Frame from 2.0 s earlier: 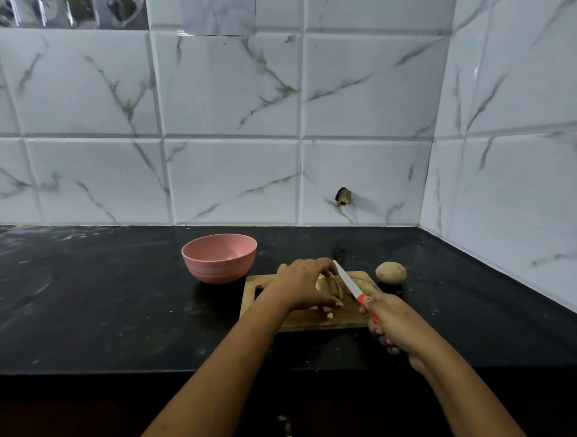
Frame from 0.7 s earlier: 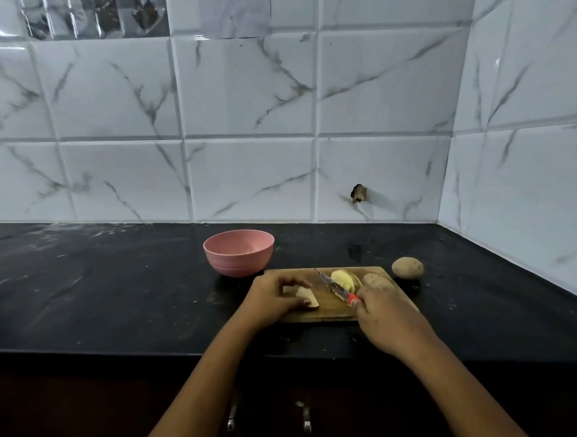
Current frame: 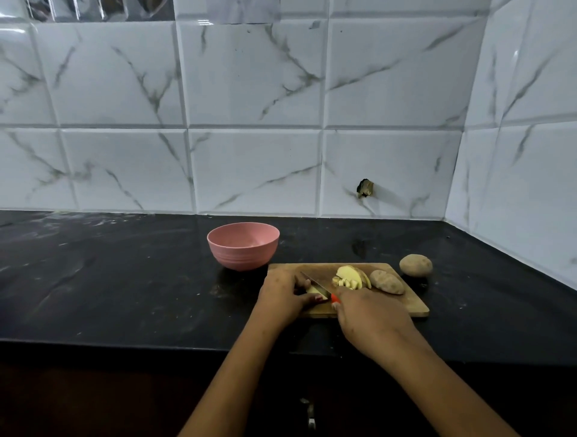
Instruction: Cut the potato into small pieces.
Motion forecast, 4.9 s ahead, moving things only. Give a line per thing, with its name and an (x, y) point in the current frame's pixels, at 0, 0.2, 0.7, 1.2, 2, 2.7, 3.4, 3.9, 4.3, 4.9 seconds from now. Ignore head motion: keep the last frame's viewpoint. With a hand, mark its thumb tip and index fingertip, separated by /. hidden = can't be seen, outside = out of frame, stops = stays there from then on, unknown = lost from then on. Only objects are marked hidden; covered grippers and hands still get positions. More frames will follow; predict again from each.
knife with red handle: (325, 293) (323, 291) (345, 301) (321, 293) (344, 310) (367, 293) (343, 301) (339, 302) (329, 301) (336, 301)
yellow potato slice: (316, 293) (315, 292) (315, 289) (315, 288) (315, 289) (323, 287) (326, 295) (323, 296) (318, 297) (313, 271)
left hand: (320, 294)/(310, 294) (318, 292)/(311, 287) (313, 288)/(305, 282) (311, 288)/(307, 284) (308, 288)/(302, 279) (305, 273)/(327, 274) (324, 291)/(316, 295) (320, 293)/(314, 297) (312, 293)/(312, 292) (316, 291)/(307, 290)
right hand: (338, 305)/(333, 298) (337, 311)/(334, 307) (355, 319)/(357, 324) (330, 309)/(333, 312) (348, 316)/(354, 328) (368, 298)/(374, 323) (358, 328)/(356, 322) (350, 323)/(349, 321) (337, 328)/(340, 324) (344, 323)/(345, 321)

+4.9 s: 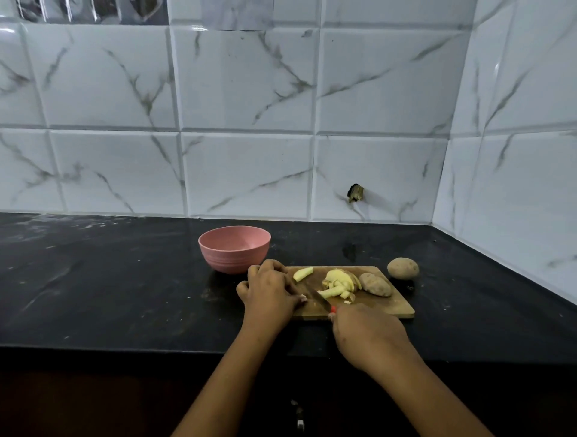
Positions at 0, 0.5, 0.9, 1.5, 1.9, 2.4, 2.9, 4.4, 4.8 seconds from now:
knife with red handle: (325, 303) (340, 293) (332, 297) (333, 295) (330, 297) (319, 296) (324, 295) (343, 276) (379, 277)
yellow potato slice: (303, 274) (306, 271) (300, 286) (300, 288) (304, 291) (302, 298) (301, 294) (317, 287) hidden
left hand: (306, 294)/(298, 292) (305, 268)/(308, 263) (302, 284)/(299, 277) (303, 273)/(304, 265) (297, 291)/(296, 286) (298, 290)/(293, 290) (297, 284)/(293, 281) (306, 268)/(308, 269) (341, 270)/(347, 267)
right hand: (333, 325)/(334, 322) (346, 301)/(353, 320) (336, 303)/(339, 321) (337, 301)/(340, 319) (333, 303)/(338, 318) (329, 329)/(330, 317) (335, 316)/(336, 314) (350, 287)/(349, 290) (384, 282)/(376, 284)

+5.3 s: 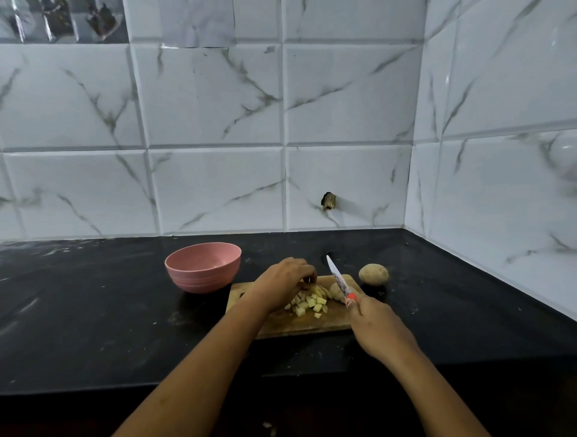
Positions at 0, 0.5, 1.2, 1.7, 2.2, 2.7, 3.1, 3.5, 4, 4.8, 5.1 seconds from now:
knife with red handle: (345, 287) (349, 287) (354, 286) (298, 315) (296, 308) (277, 303) (291, 315) (306, 328) (316, 313) (284, 315) (281, 319)
yellow potato slice: (310, 287) (308, 286) (308, 285) (259, 304) (267, 311) (272, 308) (269, 306) (272, 309) (283, 309) (277, 314) (274, 313)
left hand: (306, 283)/(316, 280) (304, 282)/(313, 279) (308, 278)/(313, 273) (249, 306)/(255, 304) (270, 315)/(272, 301) (271, 304)/(269, 294) (271, 303)/(270, 297) (276, 303)/(268, 296) (276, 297)/(287, 294) (275, 312)/(271, 316) (271, 310)/(271, 298)
right hand: (347, 291)/(341, 283) (352, 293)/(348, 306) (356, 292)/(349, 306) (302, 319)/(312, 328) (302, 319)/(304, 322) (290, 322)/(285, 309) (292, 323)/(286, 309) (316, 342)/(314, 337) (321, 311)/(307, 297) (305, 346)/(290, 301) (299, 348)/(284, 301)

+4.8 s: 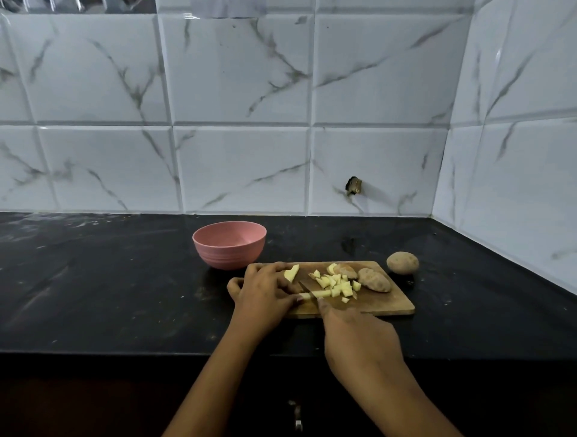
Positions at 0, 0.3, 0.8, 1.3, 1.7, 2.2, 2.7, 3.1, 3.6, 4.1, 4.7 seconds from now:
knife with red handle: (312, 297) (310, 301) (332, 292) (326, 293) (306, 290) (298, 290) (293, 288) (295, 296) (292, 301) (322, 293) (368, 275)
yellow potato slice: (308, 296) (306, 295) (297, 278) (297, 279) (297, 290) (293, 293) (290, 295) (290, 296) (290, 294) (296, 287) hidden
left hand: (302, 295)/(298, 298) (298, 292)/(298, 280) (307, 275)/(304, 273) (295, 278)/(294, 265) (295, 293)/(286, 270) (292, 294)/(279, 276) (278, 294)/(273, 280) (278, 293)/(270, 277) (283, 294)/(271, 275) (289, 286)/(283, 271) (317, 258)/(330, 252)
right hand: (334, 330)/(319, 284) (328, 331)/(313, 284) (348, 307)/(334, 269) (337, 301)/(323, 271) (327, 312)/(309, 274) (317, 305)/(300, 272) (312, 311)/(297, 272) (314, 325)/(301, 277) (316, 341)/(297, 285) (331, 296)/(321, 273) (374, 282)/(365, 262)

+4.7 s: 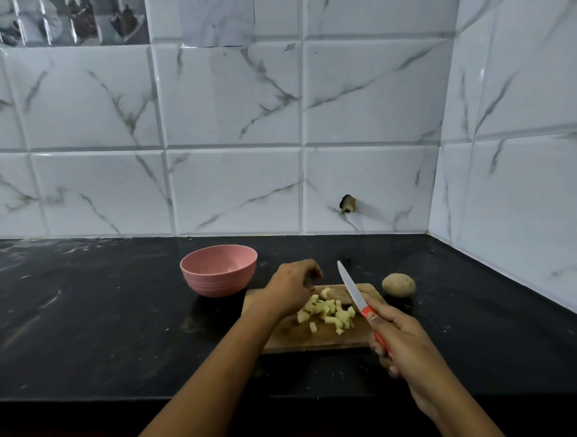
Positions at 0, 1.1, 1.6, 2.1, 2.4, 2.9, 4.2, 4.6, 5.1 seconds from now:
knife with red handle: (361, 303) (303, 338) (322, 327) (299, 329) (296, 325) (306, 337) (293, 317) (300, 325) (335, 329)
potato end slice with skin: hidden (259, 297) (285, 328) (284, 326) (284, 323) (280, 323) (285, 323) (286, 322) (287, 304)
left hand: (309, 283)/(322, 276) (263, 307)/(272, 290) (285, 324)/(286, 309) (291, 319)/(287, 308) (289, 316)/(286, 305) (282, 315)/(280, 299) (291, 308)/(294, 306) (290, 307)/(288, 305) (278, 296)/(296, 292)
right hand: (367, 310)/(357, 289) (315, 343)/(300, 317) (330, 328)/(318, 299) (310, 339)/(299, 302) (309, 339)/(294, 306) (313, 342)/(300, 316) (310, 336)/(295, 301) (321, 357)/(304, 323) (340, 332)/(326, 312)

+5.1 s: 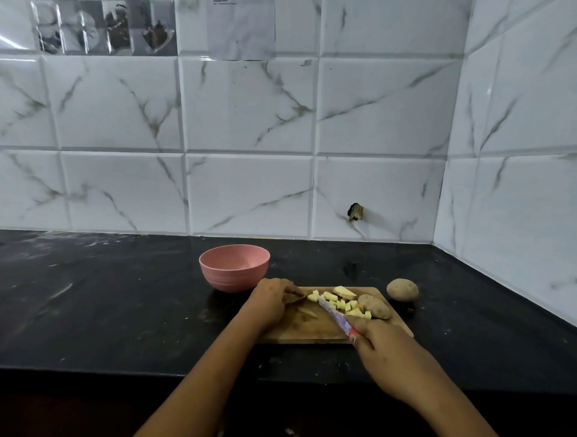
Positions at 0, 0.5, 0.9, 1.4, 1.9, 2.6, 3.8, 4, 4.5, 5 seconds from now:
knife with red handle: (343, 323) (333, 327) (311, 324) (309, 327) (341, 314) (328, 321) (336, 311) (323, 324) (329, 316) (303, 309)
potato end slice with skin: (298, 300) (310, 318) (305, 320) (302, 319) (305, 301) (308, 314) (306, 311) (289, 295) (298, 308) (301, 315)
left hand: (289, 293)/(305, 291) (307, 305)/(303, 300) (303, 305)/(301, 305) (289, 308)/(286, 298) (305, 302)/(310, 295) (296, 306)/(302, 303) (307, 303)/(304, 299) (286, 288)/(295, 277) (294, 299)/(297, 299) (295, 310)/(297, 309)
right hand: (347, 325)/(335, 308) (337, 329)/(329, 305) (328, 348)/(319, 330) (321, 346)/(309, 317) (352, 325)/(342, 292) (336, 327)/(327, 298) (345, 321)/(335, 292) (330, 326)/(321, 300) (332, 316)/(325, 295) (317, 325)/(305, 294)

